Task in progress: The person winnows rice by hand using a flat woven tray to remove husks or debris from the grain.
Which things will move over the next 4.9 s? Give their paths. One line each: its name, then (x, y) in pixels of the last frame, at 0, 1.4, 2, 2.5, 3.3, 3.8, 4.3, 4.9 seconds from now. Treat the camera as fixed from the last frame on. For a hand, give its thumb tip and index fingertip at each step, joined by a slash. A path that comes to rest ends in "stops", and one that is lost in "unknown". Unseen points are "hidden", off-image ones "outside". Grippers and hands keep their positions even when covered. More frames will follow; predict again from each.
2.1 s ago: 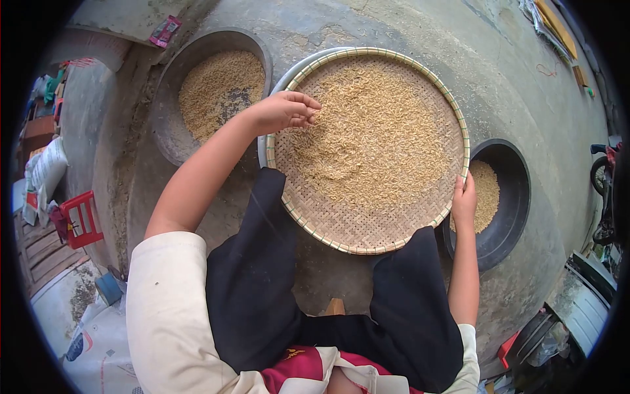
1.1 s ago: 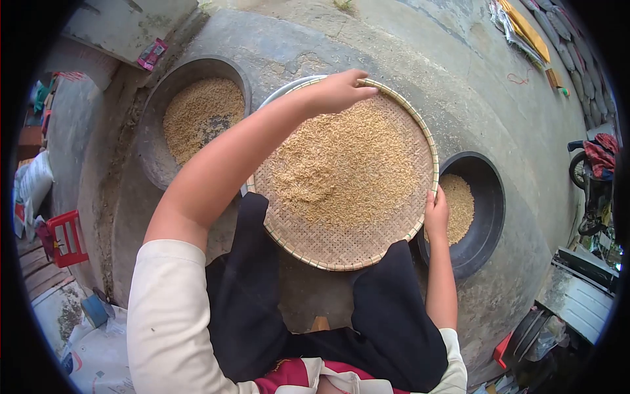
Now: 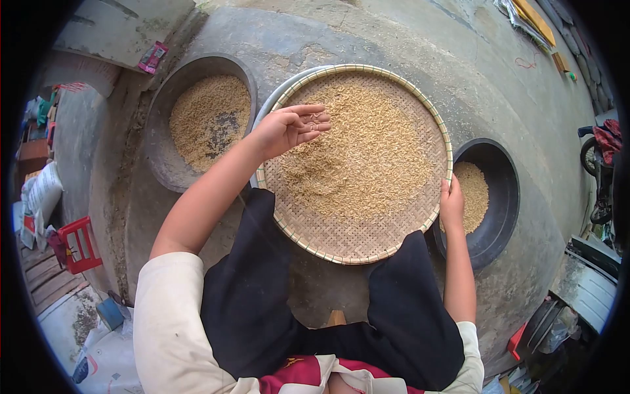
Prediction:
round woven bamboo tray with rice: (354, 164) (358, 165) (377, 152) (352, 161) (367, 168) (354, 169) (344, 173) (350, 172)
left hand: (303, 125)/(321, 108) (393, 96)/(386, 80) (291, 94)/(277, 92) (264, 106)/(257, 104) (272, 119)/(270, 118) (263, 123)/(259, 123) (262, 126)/(253, 130) (310, 122)/(314, 113)
right hand: (444, 181)/(449, 172) (444, 180)/(450, 171) (466, 166)/(471, 157) (462, 173)/(464, 168) (482, 163)/(482, 153) (464, 169)/(467, 160) (441, 175)/(454, 157) (441, 176)/(451, 158)

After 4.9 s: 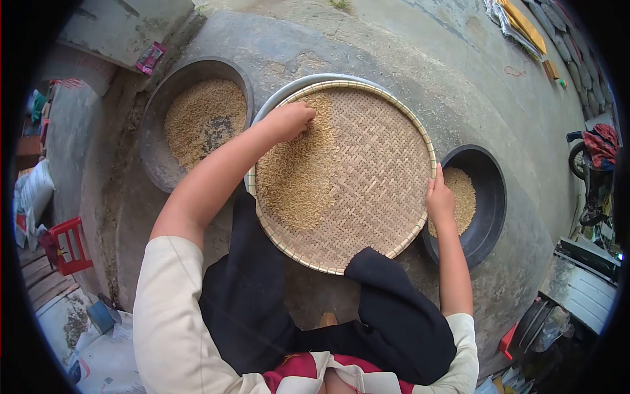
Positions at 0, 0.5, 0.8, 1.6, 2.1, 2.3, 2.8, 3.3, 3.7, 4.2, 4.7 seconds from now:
left hand: (305, 128)/(309, 119) (298, 118)/(312, 117) (306, 104)/(320, 114) (299, 100)/(301, 98) (290, 102)/(304, 98) (297, 107)/(306, 104) (308, 105)/(315, 105) (319, 100)/(331, 104) (321, 105)/(329, 106) (466, 150)/(459, 150) (300, 95)/(299, 91)

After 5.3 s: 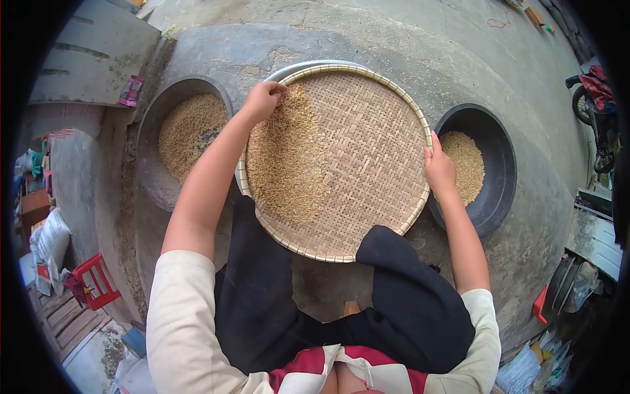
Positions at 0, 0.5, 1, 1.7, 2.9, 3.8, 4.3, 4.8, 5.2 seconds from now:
left hand: (278, 97)/(284, 92) (266, 77)/(283, 88) (374, 23)/(395, 53) (286, 90)/(291, 87) (353, 71)/(346, 69) (303, 85)/(310, 83) (307, 70)/(316, 77) (346, 56)/(359, 68) (333, 63)/(329, 61)

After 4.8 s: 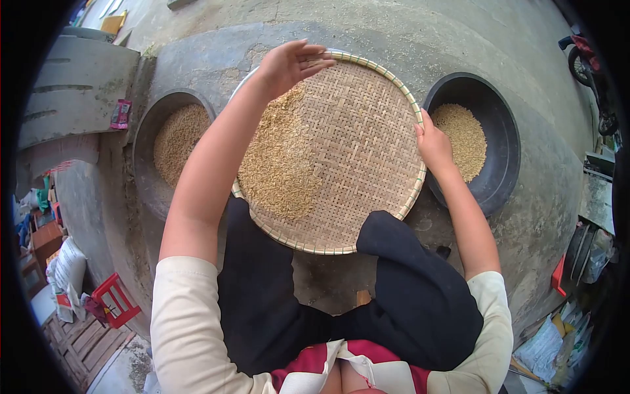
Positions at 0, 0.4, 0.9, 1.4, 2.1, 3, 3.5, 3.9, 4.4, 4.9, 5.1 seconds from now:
left hand: (310, 43)/(328, 52) (302, 52)/(300, 51) (300, 97)/(294, 91) (275, 81)/(292, 76) (300, 30)/(308, 37) (268, 98)/(265, 91) (268, 103)/(268, 95) (247, 89)/(264, 86) (246, 88)/(265, 96) (250, 83)/(270, 94) (301, 63)/(326, 82)

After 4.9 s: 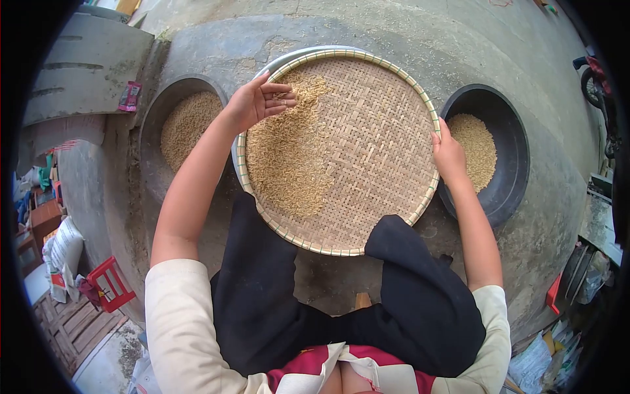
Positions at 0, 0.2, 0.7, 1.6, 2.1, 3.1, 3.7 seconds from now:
left hand: (270, 74)/(290, 87) (327, 59)/(349, 81) (281, 78)/(281, 78) (276, 97)/(282, 92) (272, 89)/(285, 84) (272, 112)/(270, 99) (272, 102)/(287, 95)

